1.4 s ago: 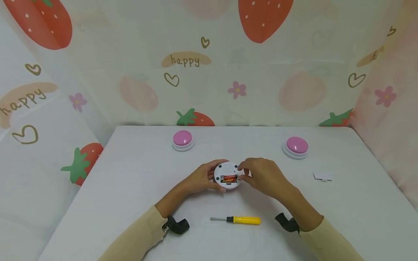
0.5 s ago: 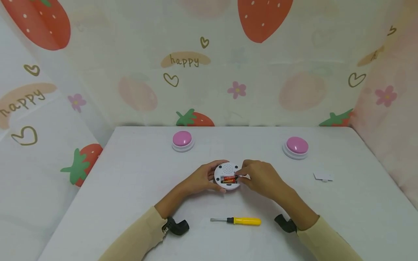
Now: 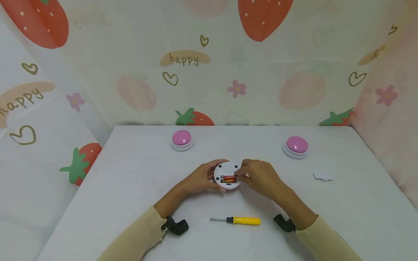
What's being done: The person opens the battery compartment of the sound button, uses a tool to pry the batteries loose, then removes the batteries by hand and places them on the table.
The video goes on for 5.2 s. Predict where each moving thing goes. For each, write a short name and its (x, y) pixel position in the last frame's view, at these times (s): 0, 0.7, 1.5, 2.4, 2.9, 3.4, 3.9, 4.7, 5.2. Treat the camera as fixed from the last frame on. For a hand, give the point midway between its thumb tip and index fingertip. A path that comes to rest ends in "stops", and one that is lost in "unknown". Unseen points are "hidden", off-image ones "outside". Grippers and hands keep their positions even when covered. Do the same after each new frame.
red and black battery: (229, 177) (230, 177) (244, 168) (264, 157) (269, 159) (270, 163) (271, 166) stops
right hand: (232, 175) (234, 173) (246, 166) (265, 156) (268, 158) (269, 160) (272, 163) (272, 166) (271, 162)

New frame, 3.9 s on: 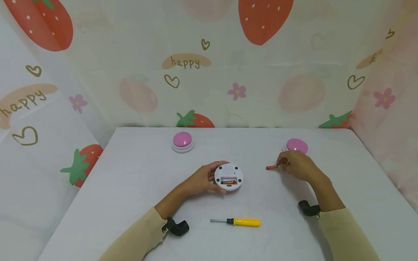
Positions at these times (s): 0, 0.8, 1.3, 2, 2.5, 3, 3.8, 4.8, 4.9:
red and black battery: (229, 182) (229, 182) (229, 182) (229, 182) (229, 182) (228, 182) (229, 183) (236, 179) (239, 176)
right hand: (272, 164) (272, 168) (271, 164) (250, 170) (236, 178) (231, 182) (230, 181) (238, 178) (241, 175)

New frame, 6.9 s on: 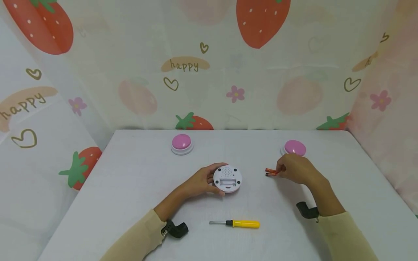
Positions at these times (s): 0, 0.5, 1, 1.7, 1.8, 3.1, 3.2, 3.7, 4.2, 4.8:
pink and white sound button: (227, 179) (228, 179) (227, 179) (228, 179) (228, 180) (226, 166) (227, 161) (228, 145) stops
left hand: (223, 176) (223, 176) (223, 175) (223, 175) (223, 176) (220, 163) (220, 158) (222, 144) stops
right hand: (270, 173) (270, 174) (270, 173) (247, 173) (242, 176) (231, 166) (230, 161) (231, 145) stops

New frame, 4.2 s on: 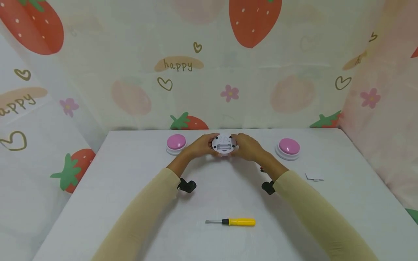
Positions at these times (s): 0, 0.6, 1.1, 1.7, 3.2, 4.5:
pink and white sound button: (288, 149) (288, 149) (288, 149) hidden (285, 150) (260, 186)
left hand: (217, 143) (217, 143) (217, 137) (252, 138) (268, 151) (251, 178)
right hand: (227, 144) (227, 146) (234, 145) (264, 142) (275, 146) (257, 174)

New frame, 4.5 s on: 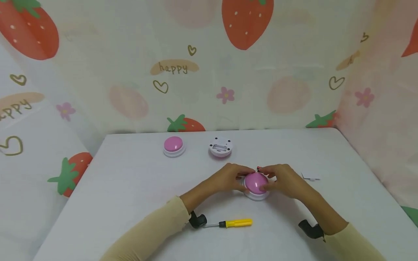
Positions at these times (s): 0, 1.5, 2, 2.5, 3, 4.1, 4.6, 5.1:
pink and white sound button: (256, 186) (224, 176) (222, 183) (223, 184) (224, 182) (220, 180) stops
left hand: (247, 178) (218, 171) (214, 170) (212, 169) (215, 173) (216, 177) stops
right hand: (253, 175) (224, 174) (224, 175) (227, 183) (232, 184) (222, 177) (220, 181) (219, 184)

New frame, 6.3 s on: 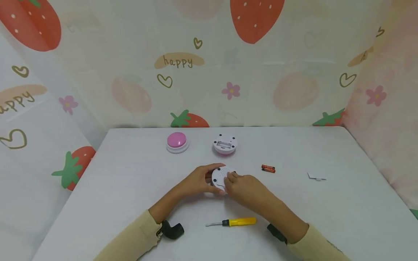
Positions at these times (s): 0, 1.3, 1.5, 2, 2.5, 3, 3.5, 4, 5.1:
white plastic battery cover: (222, 184) (222, 185) (222, 185) (222, 184) (240, 179) (275, 183) (307, 186) (309, 187) hidden
right hand: (226, 184) (225, 183) (225, 183) (230, 183) (242, 181) (272, 183) (300, 187) (307, 190) (283, 184)

